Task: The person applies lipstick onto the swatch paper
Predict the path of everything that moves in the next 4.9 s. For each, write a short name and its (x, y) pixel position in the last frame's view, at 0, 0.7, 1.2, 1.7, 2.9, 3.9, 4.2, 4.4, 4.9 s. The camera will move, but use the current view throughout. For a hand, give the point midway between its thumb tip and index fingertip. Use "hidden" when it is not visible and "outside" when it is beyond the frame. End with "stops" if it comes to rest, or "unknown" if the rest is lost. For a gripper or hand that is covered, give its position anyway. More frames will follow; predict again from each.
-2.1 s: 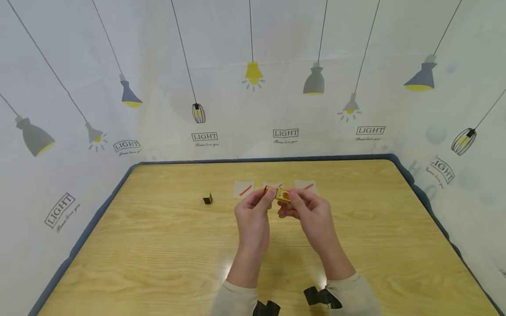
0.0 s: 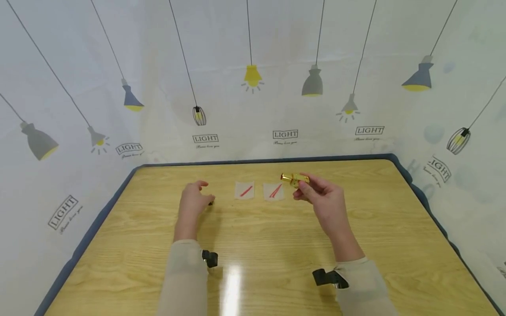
gold lipstick tube: (295, 180) (296, 181) (297, 180) (296, 180) (287, 185) (287, 187) (286, 188) stops
square gold lipstick cap: (210, 202) (205, 196) (217, 191) (246, 174) (261, 181) (267, 187) stops
left hand: (214, 187) (214, 194) (222, 188) (247, 174) (261, 182) stops
right hand: (298, 177) (299, 178) (300, 178) (299, 177) (289, 181) stops

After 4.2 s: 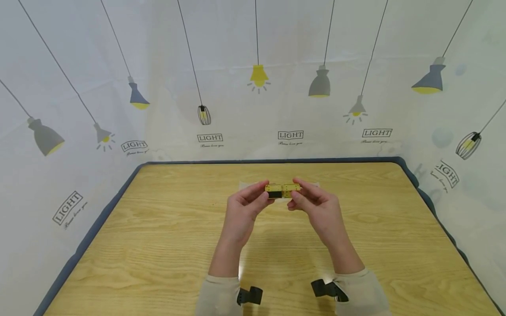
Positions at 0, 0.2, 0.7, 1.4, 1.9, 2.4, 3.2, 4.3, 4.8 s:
gold lipstick tube: (290, 190) (290, 190) (288, 192) (293, 196) (294, 197) (292, 196) (290, 195) (309, 189) (330, 191)
square gold lipstick cap: (274, 190) (274, 191) (271, 190) (275, 194) (275, 196) (274, 195) (275, 191) (308, 178) (329, 181)
left hand: (269, 186) (269, 186) (266, 185) (268, 189) (269, 191) (268, 190) (269, 184) (304, 174) (322, 179)
right hand: (292, 185) (291, 185) (292, 183) (297, 188) (298, 188) (295, 189) (289, 192) (309, 185) (328, 186)

